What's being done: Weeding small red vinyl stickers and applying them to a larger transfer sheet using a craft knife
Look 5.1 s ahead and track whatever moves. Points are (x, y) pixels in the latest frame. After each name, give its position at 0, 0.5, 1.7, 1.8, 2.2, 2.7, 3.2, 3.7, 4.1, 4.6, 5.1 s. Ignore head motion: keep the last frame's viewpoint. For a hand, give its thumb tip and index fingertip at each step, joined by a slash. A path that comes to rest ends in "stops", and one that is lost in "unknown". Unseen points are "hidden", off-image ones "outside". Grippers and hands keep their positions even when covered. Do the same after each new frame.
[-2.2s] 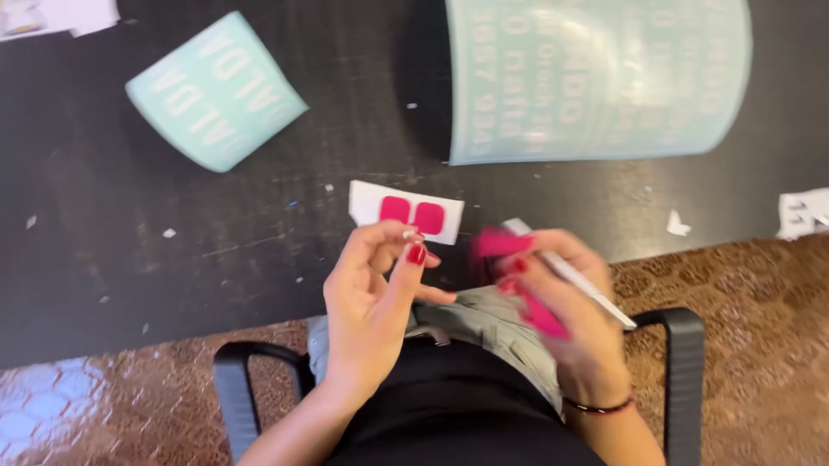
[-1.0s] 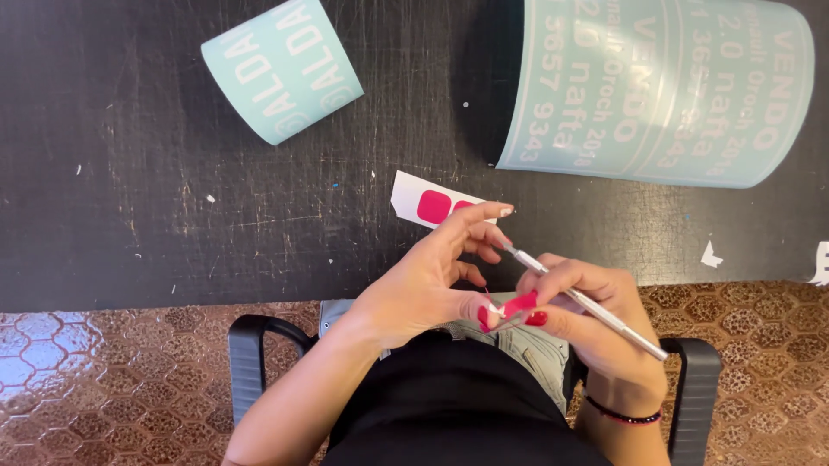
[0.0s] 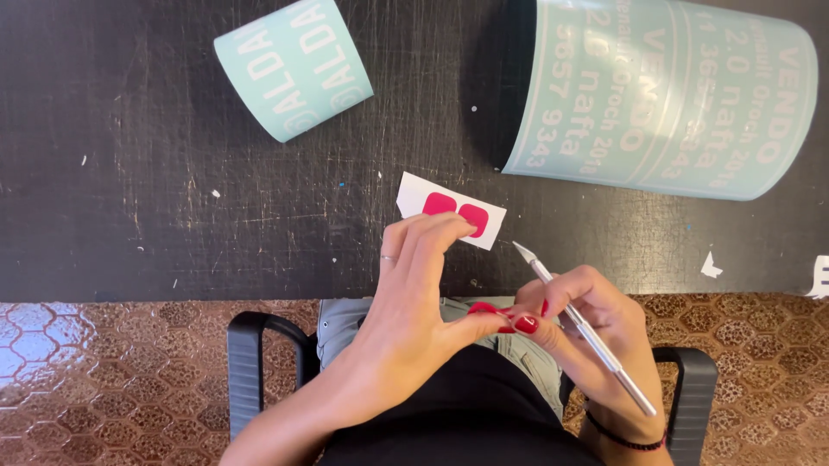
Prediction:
silver craft knife: (586, 330) (614, 317) (622, 285) (614, 296) (618, 313) (600, 296) (599, 314) (717, 313) (809, 313) (653, 300) (466, 290)
small teal sheet with ALDANA_SW lettering: (294, 70) (294, 70) (294, 70) (294, 70) (294, 70) (294, 70) (294, 70) (294, 70) (294, 70) (316, 129) (341, 153)
pink vinyl offcut with square holes: (496, 313) (528, 253) (520, 233) (527, 232) (515, 250) (522, 228) (517, 259) (811, 300) hidden hidden hidden
left hand: (507, 325)/(473, 233) (516, 317)/(466, 189) (520, 408)/(539, 262) (549, 397)/(543, 247) (515, 383)/(551, 258) (557, 382)/(525, 234) (520, 393)/(531, 269) (363, 208)/(377, 207) (204, 161)/(234, 147) (246, 160)/(237, 86) (248, 168)/(259, 112)
right hand: (526, 320)/(549, 320) (561, 260)/(589, 283) (572, 233)/(603, 251) (559, 254)/(592, 274) (562, 274)/(598, 294) (542, 259)/(580, 275) (548, 276)/(587, 296) (800, 264)/(787, 264) (801, 246)/(770, 231) (657, 259)/(645, 266) (436, 280)/(451, 273)

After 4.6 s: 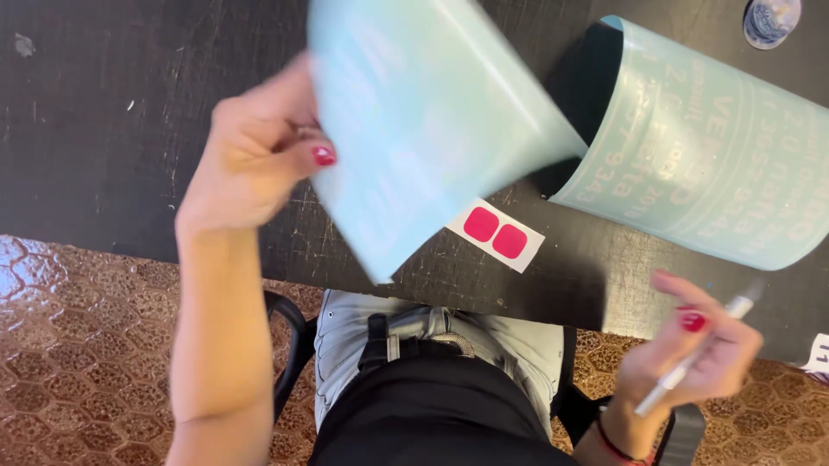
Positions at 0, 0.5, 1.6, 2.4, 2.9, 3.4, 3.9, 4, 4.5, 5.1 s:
silver craft knife: (694, 353) (502, 309) (365, 216) (385, 193) (381, 195) (388, 201) (442, 189) stops
white backing with two pink square stickers: (494, 233) (493, 237) (347, 130) (334, 126) (327, 132) (330, 161) (380, 182) (371, 163) (361, 146) (363, 143)
small teal sheet with ALDANA_SW lettering: (425, 129) (406, 152) (407, 171) (392, 179) stops
left hand: (345, 145)/(363, 71) (304, 147)/(335, 94) (322, 214)/(328, 192) (289, 107)/(316, 129) (267, 105)/(304, 110) (298, 120)/(294, 154) (350, 167)/(354, 176) (326, 137)/(342, 145) (303, 107)/(321, 110) (299, 93)/(319, 104)
right hand: (706, 314)/(689, 318) (471, 294)/(489, 290) (364, 158)/(366, 204) (354, 169)/(379, 186) (350, 168)/(375, 180) (350, 185)/(390, 170) (410, 149)/(422, 140) (417, 150)/(428, 152) (405, 146)/(424, 144) (407, 148)/(425, 146)

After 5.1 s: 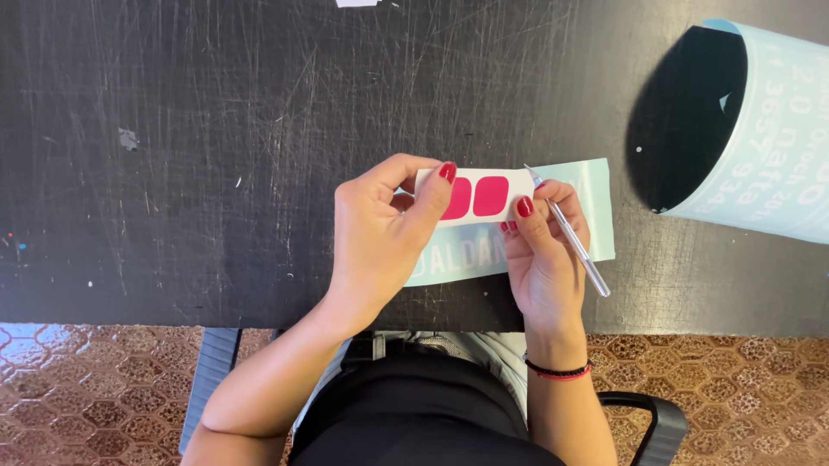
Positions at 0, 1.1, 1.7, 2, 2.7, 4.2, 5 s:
silver craft knife: (569, 232) (569, 231) (562, 232) (535, 245) (473, 281) (461, 282) (471, 284)
white backing with two pink square stickers: (475, 195) (472, 197) (464, 203) (290, 167) (282, 170) stops
white vinyl logo outline: hidden hidden hidden (401, 208) (401, 208) (343, 166) hidden
left hand: (446, 174)/(456, 177) (445, 175)/(454, 183) (462, 212)/(476, 179) (275, 185)/(243, 136) (413, 248)/(406, 221) (312, 167)/(328, 150) (375, 199)/(391, 192)
right hand: (526, 196)/(538, 189) (524, 200)/(536, 195) (510, 205)/(531, 199) (509, 208)/(513, 209) (444, 262)/(451, 255) (437, 261)/(442, 255) (444, 258)/(445, 256)

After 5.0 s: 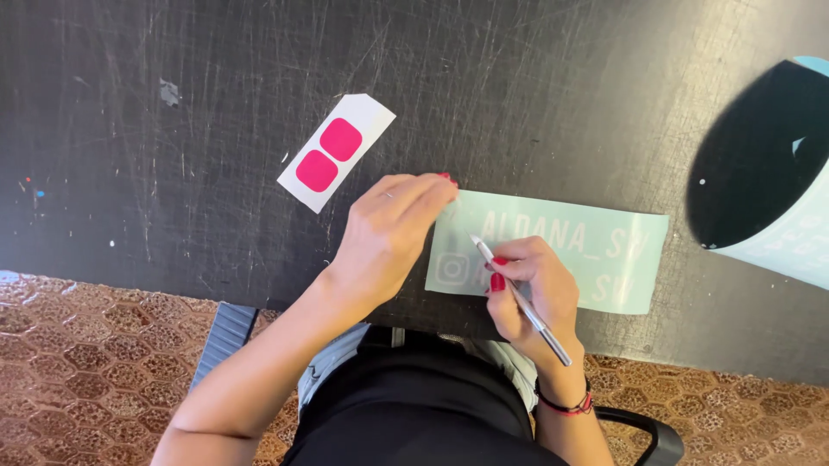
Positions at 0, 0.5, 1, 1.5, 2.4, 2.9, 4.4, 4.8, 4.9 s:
silver craft knife: (522, 302) (513, 290) (524, 346) (518, 346) (517, 334) (544, 335) outside outside (822, 365)
white vinyl logo outline: (452, 268) (452, 268) (452, 268) (440, 319) (454, 309) hidden hidden hidden hidden
left hand: (437, 201)/(455, 196) (467, 234)/(470, 212) (432, 226)/(438, 234) (439, 305)/(464, 273) (444, 292)/(466, 263) (440, 259)/(452, 263) (472, 262)/(471, 251) (465, 264)/(466, 257) (463, 257)/(472, 255)
right hand: (498, 271)/(497, 268) (497, 257)/(493, 257) (495, 321)/(502, 329) (493, 318)/(496, 323) (494, 308)/(493, 305) (511, 307)/(505, 293) outside outside (773, 269)/(762, 266)

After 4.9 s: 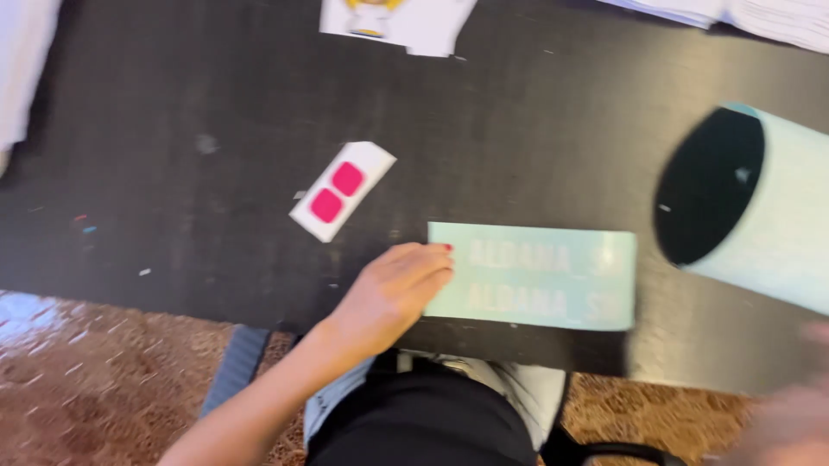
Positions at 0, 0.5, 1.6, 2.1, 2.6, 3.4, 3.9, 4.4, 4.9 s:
silver craft knife: (796, 358) (523, 263) (520, 279) (522, 282) (524, 287) (544, 274) (548, 297) (552, 274) (548, 275)
white backing with two pink square stickers: (342, 190) (338, 189) (468, 263) (464, 271) (466, 282) (470, 252) (485, 246) (485, 263) (464, 251)
left hand: (442, 275)/(450, 273) (346, 218)/(295, 170) (447, 261)/(453, 262) (456, 267)/(458, 267) (454, 273)/(452, 286) (449, 248)/(439, 251) (465, 267)/(462, 272) (461, 276)/(463, 278) (444, 261)/(453, 227)
right hand: (742, 274)/(732, 273) (497, 244)/(499, 238) (471, 265)/(483, 255) (472, 270)/(489, 258) (473, 273)/(495, 268) (490, 269)/(523, 240) (531, 260)/(510, 251) (523, 259)/(531, 242) (500, 264)/(530, 258)

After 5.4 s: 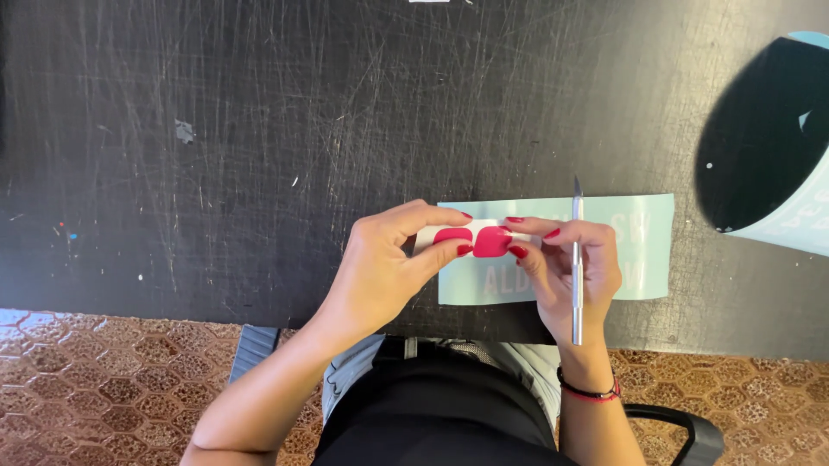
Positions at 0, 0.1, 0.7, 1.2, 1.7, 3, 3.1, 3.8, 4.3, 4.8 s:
silver craft knife: (578, 261) (577, 258) (573, 261) (572, 263) (570, 269) (575, 266) (574, 267) (563, 269) (559, 277) (556, 265)
white backing with two pink square stickers: (477, 239) (476, 239) (494, 239) (500, 235) (495, 248) (476, 248) (478, 251) (471, 255) (467, 248) (460, 251)
left hand: (468, 243)/(471, 224) (466, 243)/(469, 225) (475, 245)/(491, 240) (486, 247)/(494, 241) (478, 254)/(488, 250) (465, 254)/(473, 235) (462, 253)/(472, 246) (460, 258)/(466, 248) (462, 262)/(461, 222) (452, 259)/(455, 248)
right hand: (524, 246)/(557, 243) (524, 246)/(557, 242) (516, 247)/(555, 248) (514, 248)/(558, 254) (510, 254)/(560, 263) (517, 248)/(570, 258) (517, 250)/(569, 258) (506, 255)/(552, 264) (506, 253)/(548, 276) (495, 258)/(541, 256)

